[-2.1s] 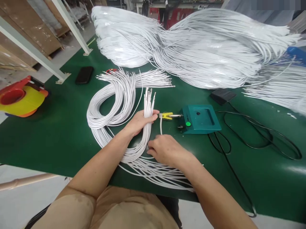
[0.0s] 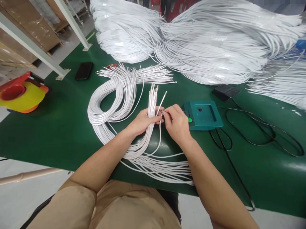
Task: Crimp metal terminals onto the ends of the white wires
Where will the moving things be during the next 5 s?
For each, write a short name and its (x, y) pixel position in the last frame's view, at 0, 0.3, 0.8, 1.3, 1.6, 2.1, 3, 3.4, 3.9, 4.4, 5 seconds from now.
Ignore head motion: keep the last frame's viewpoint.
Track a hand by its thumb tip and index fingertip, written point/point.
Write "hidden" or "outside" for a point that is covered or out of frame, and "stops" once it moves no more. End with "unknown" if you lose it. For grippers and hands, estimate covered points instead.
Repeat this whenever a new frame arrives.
single white wire: hidden hidden hidden hidden hidden (164, 111) (161, 134) (162, 135) (161, 133) stops
left hand: (164, 117)/(164, 109) (161, 114)/(160, 106) (160, 115)/(159, 110) (160, 116)/(159, 110) (160, 113)/(157, 104) (166, 119)/(162, 113) (165, 119)/(158, 115) (169, 121)/(161, 116) (165, 118)/(159, 113) (165, 118)/(159, 112) (165, 117)/(162, 104)
right hand: (166, 111)/(164, 117) (171, 108)/(168, 106) (176, 111)/(172, 114) (184, 106)/(187, 99) (159, 122)/(157, 123) (169, 108)/(167, 112) (164, 111)/(163, 114) (168, 105)/(165, 114) (169, 104)/(164, 113) (167, 107)/(163, 112) (167, 107)/(162, 111)

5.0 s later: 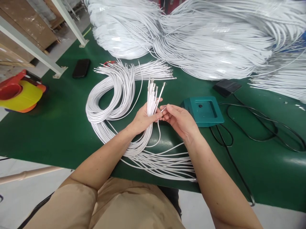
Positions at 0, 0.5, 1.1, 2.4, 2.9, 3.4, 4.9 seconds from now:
left hand: (164, 114)/(161, 100) (164, 114)/(166, 105) (164, 114)/(162, 101) (159, 113)/(157, 105) (159, 114)/(159, 106) (158, 111)/(156, 103) (165, 115)/(156, 112)
right hand: (166, 103)/(161, 108) (163, 108)/(162, 109) (168, 106)/(163, 106) (173, 108)/(170, 108) (175, 108)/(171, 109) (179, 103)/(178, 97) (173, 98)/(169, 101)

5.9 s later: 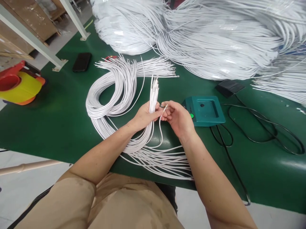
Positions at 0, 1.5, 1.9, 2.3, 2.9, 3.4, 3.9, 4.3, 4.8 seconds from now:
bundle of white wires: (149, 128) (148, 125) (148, 125) (148, 126) (147, 125) (148, 122) (152, 130) (149, 127) (150, 129)
single white wire: (160, 127) (160, 127) (159, 126) (160, 127) (159, 127) (159, 118) hidden hidden hidden
left hand: (166, 111)/(157, 109) (164, 109)/(163, 102) (161, 110)/(161, 102) (160, 110)/(160, 103) (159, 111)/(158, 104) (161, 108)/(160, 105) (169, 120)/(163, 115) (167, 112)/(156, 110) (169, 115)/(159, 111)
right hand: (168, 101)/(164, 105) (166, 105)/(164, 112) (172, 106)/(170, 106) (176, 106)/(171, 108) (185, 101)/(189, 92) (152, 136)/(156, 140) (171, 100)/(173, 106) (164, 104)/(162, 108) (166, 101)/(166, 110)

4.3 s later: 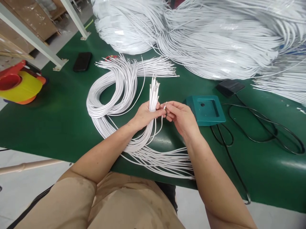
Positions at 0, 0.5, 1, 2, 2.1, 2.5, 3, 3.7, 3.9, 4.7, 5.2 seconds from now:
left hand: (168, 111)/(157, 109) (170, 114)/(159, 111) (167, 110)/(167, 99) (161, 109)/(160, 102) (161, 109)/(159, 103) (161, 111)/(161, 104) (161, 108)/(158, 99) (168, 118)/(163, 110) (167, 112)/(160, 108) (168, 112)/(159, 107) (166, 110)/(165, 103)
right hand: (165, 104)/(163, 108) (167, 100)/(167, 110) (165, 103)/(164, 105) (175, 108)/(172, 107) (175, 108)/(171, 106) (180, 103)/(181, 95) (158, 119)/(157, 121) (166, 103)/(168, 106) (166, 104)/(166, 108) (167, 101)/(171, 112) (168, 105)/(164, 110)

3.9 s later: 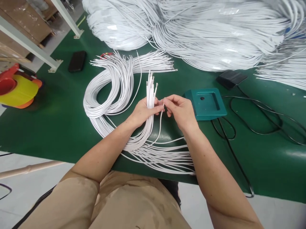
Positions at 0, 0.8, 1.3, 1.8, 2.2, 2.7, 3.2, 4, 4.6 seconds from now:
left hand: (164, 108)/(157, 104) (166, 109)/(157, 104) (163, 106)/(163, 98) (159, 106)/(158, 99) (159, 107)/(158, 100) (156, 105)/(154, 98) (159, 104)/(157, 97) (161, 105)/(158, 97) (162, 106)/(160, 98)
right hand: (163, 99)/(163, 104) (163, 97)/(169, 108) (165, 101)/(162, 106) (175, 102)/(170, 103) (175, 101)/(170, 103) (185, 95)/(187, 86) (176, 99)/(170, 98) (171, 100)/(164, 97) (166, 99)/(163, 101)

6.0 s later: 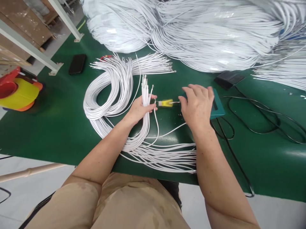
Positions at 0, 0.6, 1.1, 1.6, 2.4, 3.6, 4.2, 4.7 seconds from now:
bundle of white wires: (146, 119) (149, 120) (149, 123) (149, 126) hidden (146, 121) (147, 122) (145, 119)
left hand: (158, 106)/(155, 99) (161, 105)/(158, 101) (164, 108)/(156, 106) (167, 111)/(156, 106) unknown
right hand: (181, 96)/(181, 90) (156, 124)/(158, 132) (161, 101)/(161, 105) (163, 95)/(164, 106) (160, 99)/(162, 105) (171, 102)/(168, 103) (177, 100)/(175, 97) (166, 105)/(165, 103)

